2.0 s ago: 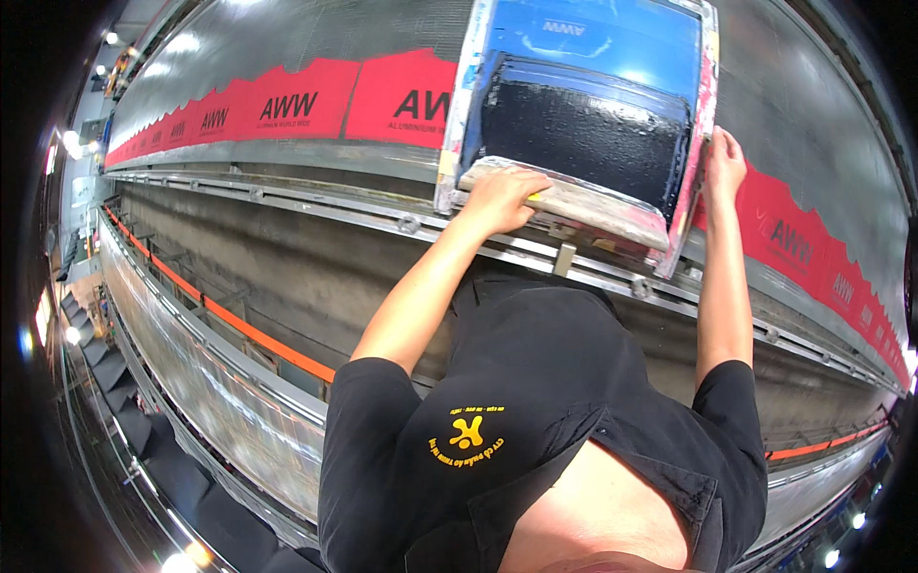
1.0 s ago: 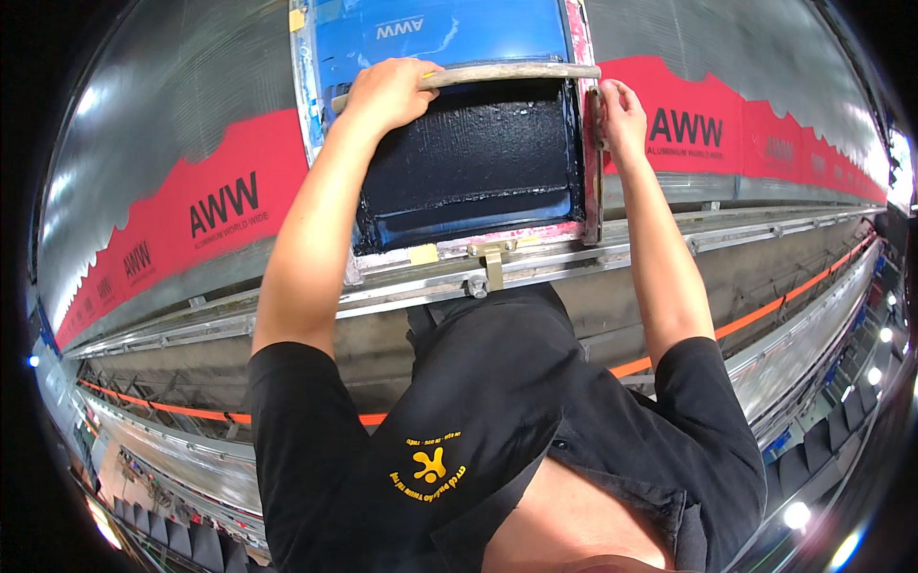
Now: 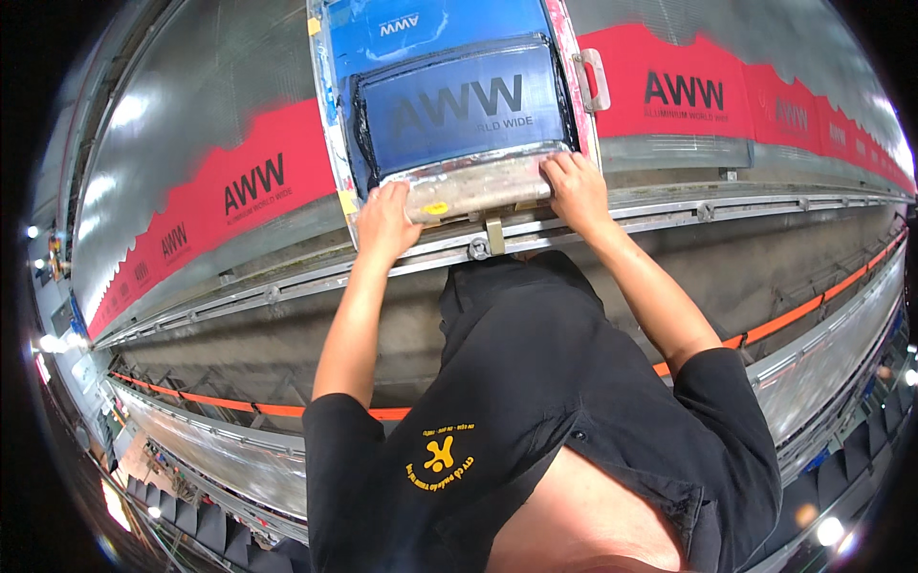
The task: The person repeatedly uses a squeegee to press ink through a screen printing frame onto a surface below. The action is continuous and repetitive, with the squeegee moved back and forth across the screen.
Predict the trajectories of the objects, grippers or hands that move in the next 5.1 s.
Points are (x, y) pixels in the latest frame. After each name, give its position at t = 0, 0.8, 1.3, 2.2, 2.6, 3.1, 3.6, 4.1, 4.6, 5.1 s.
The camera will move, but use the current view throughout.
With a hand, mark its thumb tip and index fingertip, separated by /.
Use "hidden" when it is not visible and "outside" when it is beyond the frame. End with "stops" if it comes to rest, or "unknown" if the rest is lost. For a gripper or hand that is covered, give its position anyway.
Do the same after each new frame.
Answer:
wooden squeegee with yellow sticker: (476, 185) (448, 35) (467, 149) (463, 89) (473, 167) (469, 146) (436, 48) (451, 88) (490, 214) (460, 183)
blue screen printing frame: (445, 79) (445, 79) (445, 79) (445, 79) (445, 79) (445, 79) (445, 79) (443, 75) (458, 92) (446, 70)
left hand: (414, 222)/(407, 185) (398, 57)/(375, 56) (404, 173)/(396, 151) (408, 109)/(394, 100) (423, 193)/(392, 187) (431, 164)/(398, 159) (398, 65)/(372, 58) (416, 114)/(427, 87) (451, 239)/(462, 205) (434, 209)/(447, 170)
right hand: (559, 185)/(546, 166) (505, 32)/(524, 18) (539, 145)/(538, 128) (528, 89)/(538, 70) (535, 170)/(555, 151) (515, 157)/(540, 130) (591, 39)/(594, 55) (577, 43)/(577, 48) (599, 53)/(596, 57) (582, 45)/(583, 48)

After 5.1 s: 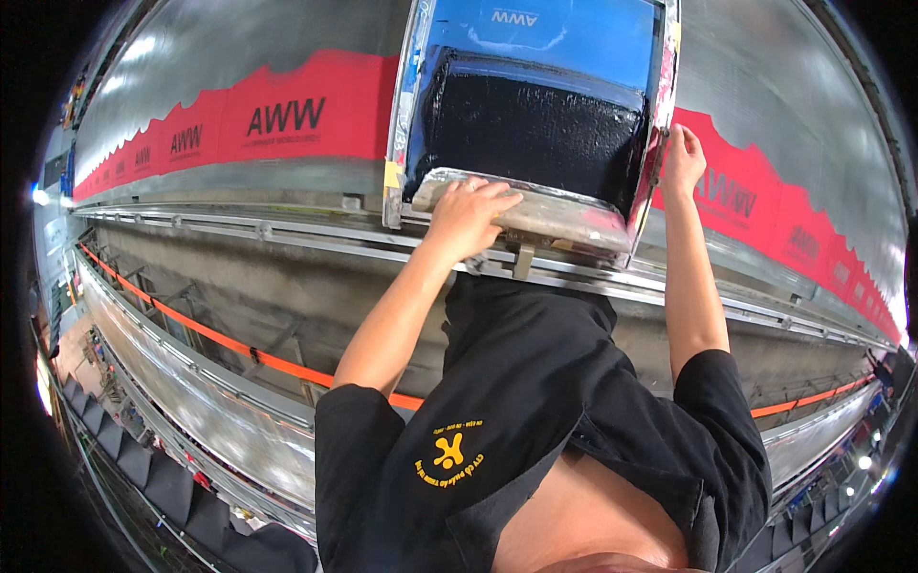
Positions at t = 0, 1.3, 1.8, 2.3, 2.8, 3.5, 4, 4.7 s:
wooden squeegee with yellow sticker: (525, 212) (573, 92) (658, 78) (654, 136) (660, 158) (527, 163) (555, 187) (555, 80)
left hand: (491, 227)/(518, 195) (566, 132)/(576, 98) (386, 204)/(384, 201) (389, 205)/(386, 205) (390, 204)/(385, 204) (464, 171)/(443, 141) (532, 197)/(500, 168) (530, 88)/(498, 60)
right hand: (676, 124)/(673, 125) (611, 152)/(628, 147) (646, 77)/(664, 85) (630, 193)/(648, 198) (636, 205)/(646, 201) (581, 205)/(599, 187) (581, 207)/(607, 186) (674, 122)/(671, 128)

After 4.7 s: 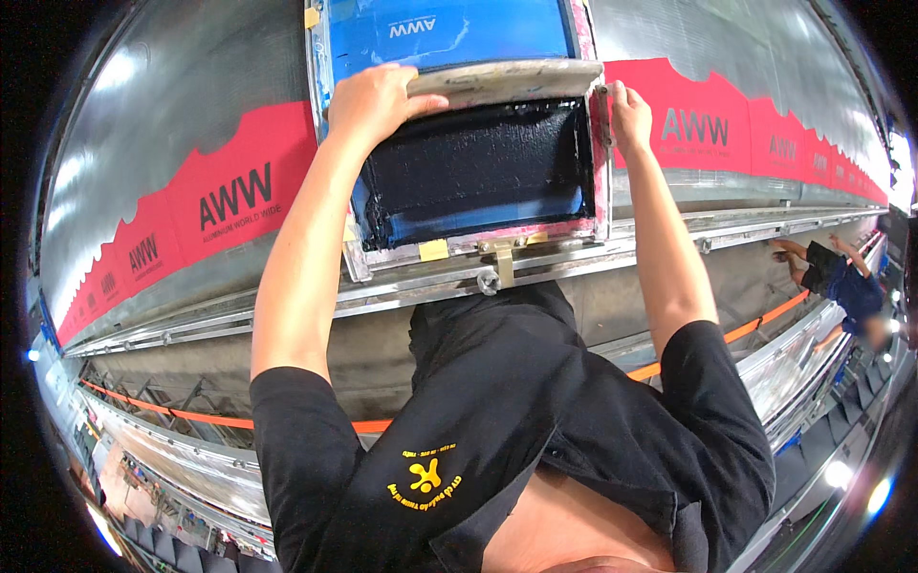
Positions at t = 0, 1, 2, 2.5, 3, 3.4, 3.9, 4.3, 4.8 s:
wooden squeegee with yellow sticker: (473, 85) (491, 135) (474, 68) (488, 187) (476, 51) (495, 169) (505, 196) (479, 164) (455, 82)
left hand: (448, 103)/(406, 82) (432, 163)/(411, 144) (415, 90)/(387, 87) (418, 211)/(411, 178) (417, 76)/(387, 71) (421, 200)/(413, 171) (479, 220)/(431, 201) (451, 185)/(408, 167) (416, 98)/(420, 80)
right hand: (615, 82)/(613, 89) (558, 142)/(560, 120) (534, 75)/(560, 61) (565, 177)/(560, 169) (529, 60)/(560, 46) (569, 166)/(564, 158) (549, 211)/(575, 173) (601, 105)/(610, 109) (600, 83)/(599, 93)

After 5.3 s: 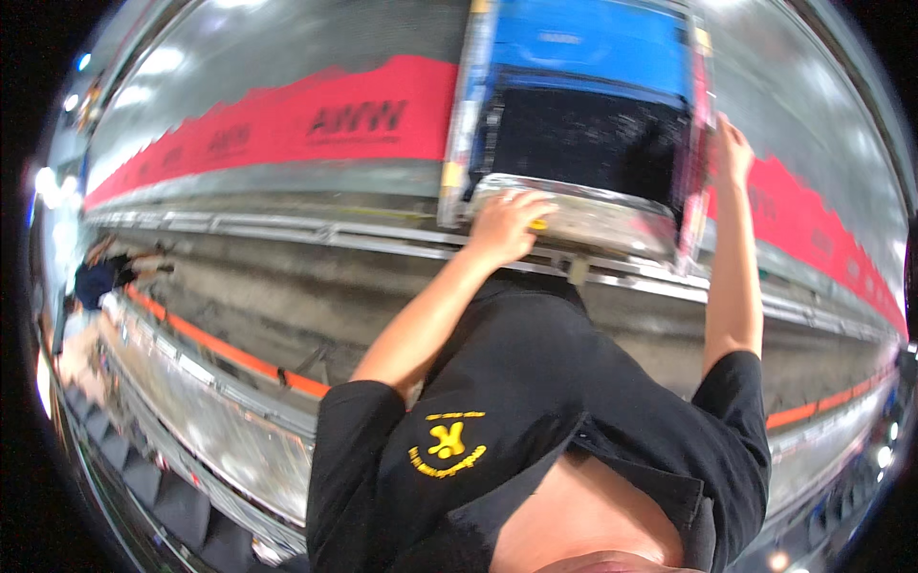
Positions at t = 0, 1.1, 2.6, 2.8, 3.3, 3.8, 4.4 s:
wooden squeegee with yellow sticker: (574, 219) (614, 157) (581, 218) (588, 189) (599, 68) (591, 140) (602, 89)
blue screen printing frame: (588, 103) (593, 79) (587, 88) stops
left hand: (527, 228)/(551, 203) (552, 156)/(569, 135) (516, 228)/(524, 187) (527, 192)/(518, 163) (550, 71)/(528, 63) (536, 141)/(519, 128) (550, 95)/(535, 80)
right hand: (721, 115)/(716, 123) (711, 105)/(716, 110) (651, 251)/(649, 220) (658, 217)/(656, 196) (649, 91)/(664, 88) (643, 160)/(659, 153) (654, 117)/(665, 110)

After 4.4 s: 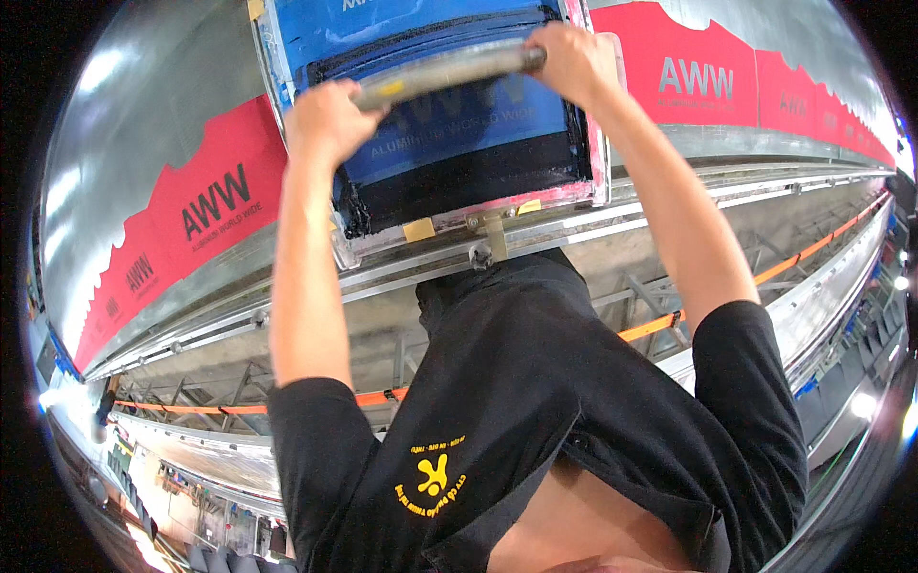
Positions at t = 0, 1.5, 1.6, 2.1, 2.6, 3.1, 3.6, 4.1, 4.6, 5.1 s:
wooden squeegee with yellow sticker: (445, 72) (411, 71) (424, 84) (471, 258) (493, 193) (465, 112) (434, 44) (477, 191) (484, 216) (431, 50)
blue screen printing frame: (430, 63) (430, 63) (420, 75) (437, 99) (434, 59) (426, 60) stops
left hand: (385, 117)/(358, 103) (366, 101)/(367, 79) (367, 120)/(376, 89) (425, 286)/(433, 253) (436, 236)/(432, 198) (400, 152)/(401, 122) (374, 84)/(347, 78) (409, 233)/(389, 199) (411, 256)/(386, 218) (366, 90)/(339, 91)
right hand: (527, 74)/(538, 58) (586, 43)/(586, 52) (588, 39)/(587, 49) (616, 47)/(611, 51) (604, 32)/(605, 32) (595, 37)/(603, 34) (523, 36)/(542, 14) (570, 178)/(558, 158) (585, 206)/(576, 187) (513, 51)/(527, 30)

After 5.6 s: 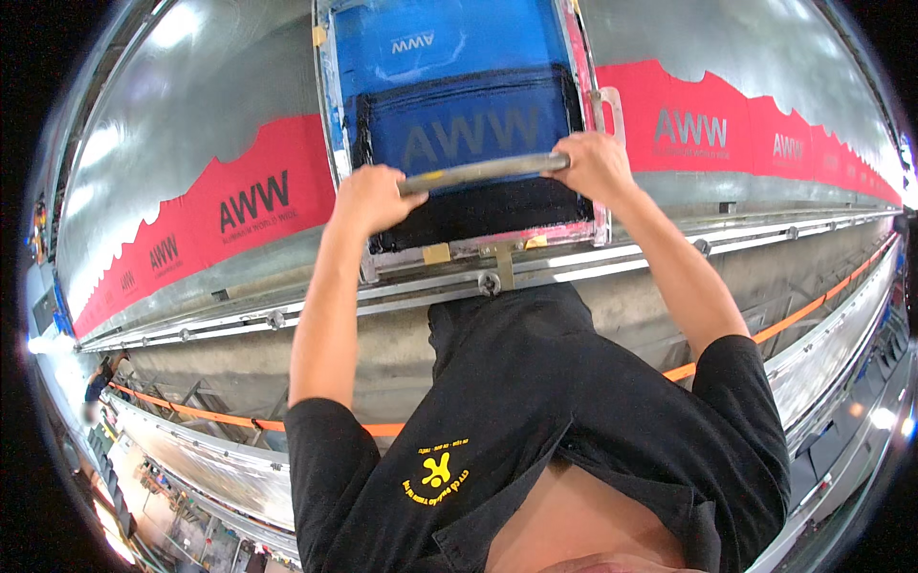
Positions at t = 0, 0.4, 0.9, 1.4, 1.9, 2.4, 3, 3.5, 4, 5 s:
wooden squeegee with yellow sticker: (482, 170) (467, 80) (503, 236) (501, 199) (468, 173) (454, 108) (491, 265) (492, 238) (472, 140) (495, 186)
blue screen printing frame: (459, 97) (459, 97) (459, 97) (459, 97) (459, 97) (464, 112) (469, 123) (465, 108) stops
left hand: (421, 197)/(397, 186) (412, 106)/(390, 101) (436, 259)/(422, 234) (468, 226)/(422, 214) (427, 191)/(395, 175) (412, 125)/(414, 108) (462, 290)/(470, 256) (462, 262)/(461, 226) (441, 164)/(442, 137) (446, 210)/(421, 185)
right hand: (549, 168)/(562, 157) (526, 84)/(547, 70) (572, 224)/(570, 211) (551, 208)/(575, 180) (570, 113)/(577, 124) (585, 94)/(586, 100) (619, 89)/(614, 99) (607, 90)/(605, 93) (599, 90)/(601, 91) (568, 184)/(560, 168)

